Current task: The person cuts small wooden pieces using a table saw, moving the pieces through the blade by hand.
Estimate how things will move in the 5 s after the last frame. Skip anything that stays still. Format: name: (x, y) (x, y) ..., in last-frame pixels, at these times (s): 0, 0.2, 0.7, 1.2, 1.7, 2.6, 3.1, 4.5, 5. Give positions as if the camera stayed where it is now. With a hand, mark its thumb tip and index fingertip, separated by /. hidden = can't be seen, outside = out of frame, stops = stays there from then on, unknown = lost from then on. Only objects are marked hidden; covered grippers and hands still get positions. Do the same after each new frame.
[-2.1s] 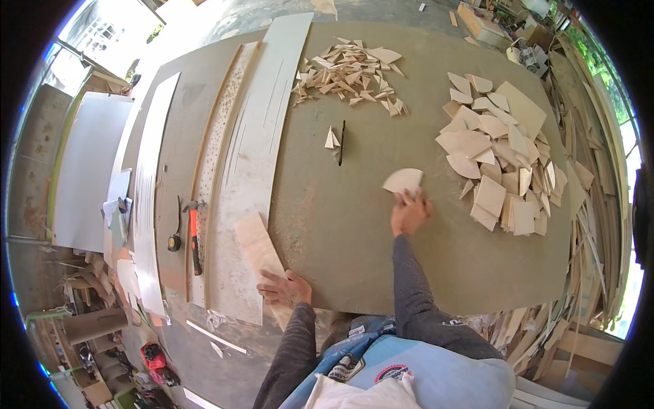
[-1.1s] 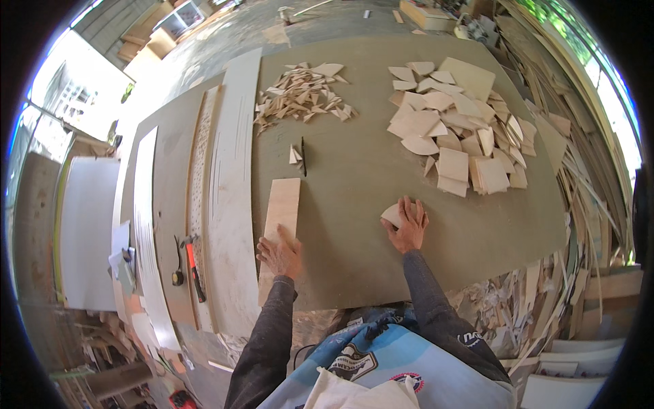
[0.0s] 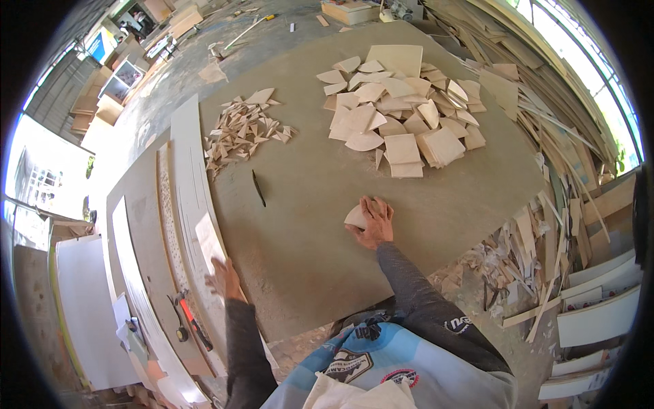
long rectangular plywood board: (218, 264) (229, 304) (240, 321) (243, 320) (245, 319) (241, 306) (242, 310) (245, 310) hidden
fan-shaped plywood piece: (360, 217) (356, 228) (400, 143) hidden hidden hidden hidden hidden hidden
square plywood piece: (445, 146) (445, 146) (445, 146) (446, 142) (413, 154) (305, 238) (292, 236) (282, 207) (283, 207)
left hand: (229, 261)/(211, 259) (244, 308)/(224, 309) (264, 324)/(243, 328) (265, 322)/(243, 325) (267, 322)/(245, 324) (259, 307)/(235, 308) stops
right hand: (349, 227)/(363, 200) (348, 242)/(354, 209) (387, 143)/(395, 133) (440, 146)/(458, 125) (418, 174)/(425, 138) (308, 247)/(324, 230) (304, 234)/(312, 219) (302, 217)/(291, 197) (302, 216)/(290, 196)

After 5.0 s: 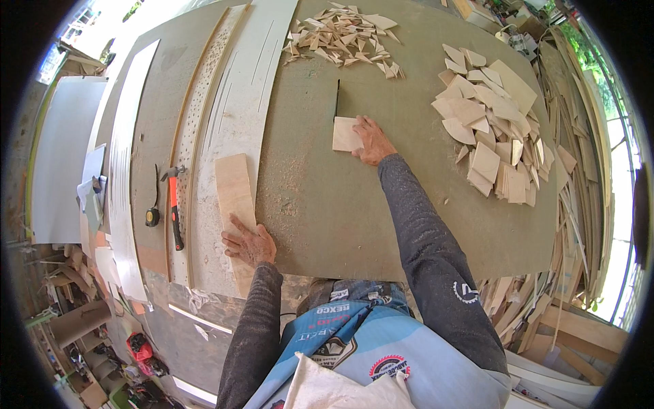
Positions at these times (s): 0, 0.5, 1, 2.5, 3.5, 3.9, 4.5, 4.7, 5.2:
square plywood piece: (349, 135) (348, 133) (348, 131) (346, 128) (346, 128) (343, 128) (344, 128) (343, 126) (343, 118)
right hand: (357, 154)/(356, 127) (356, 152)/(355, 126) (355, 150)/(355, 124) (349, 146)/(353, 123) (348, 146)/(353, 124) (347, 146)/(353, 122) (348, 147)/(355, 125) (349, 146)/(355, 124) (347, 137)/(355, 117)

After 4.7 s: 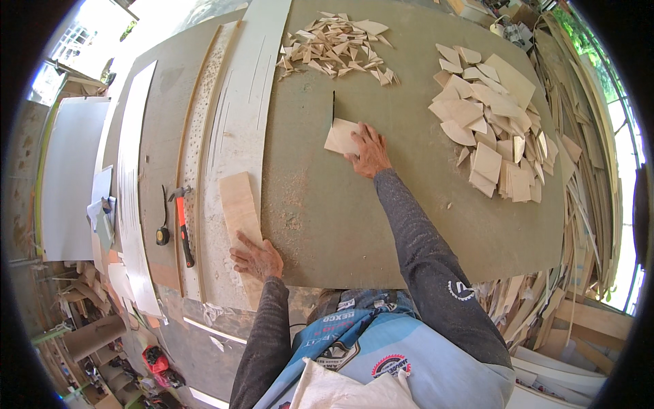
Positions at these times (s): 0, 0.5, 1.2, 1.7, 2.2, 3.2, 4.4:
right hand: (349, 157)/(354, 134) (347, 148)/(354, 127) (346, 152)/(353, 131) (346, 148)/(352, 128) (345, 143)/(351, 123) (352, 156)/(352, 132) (352, 156)/(352, 131)

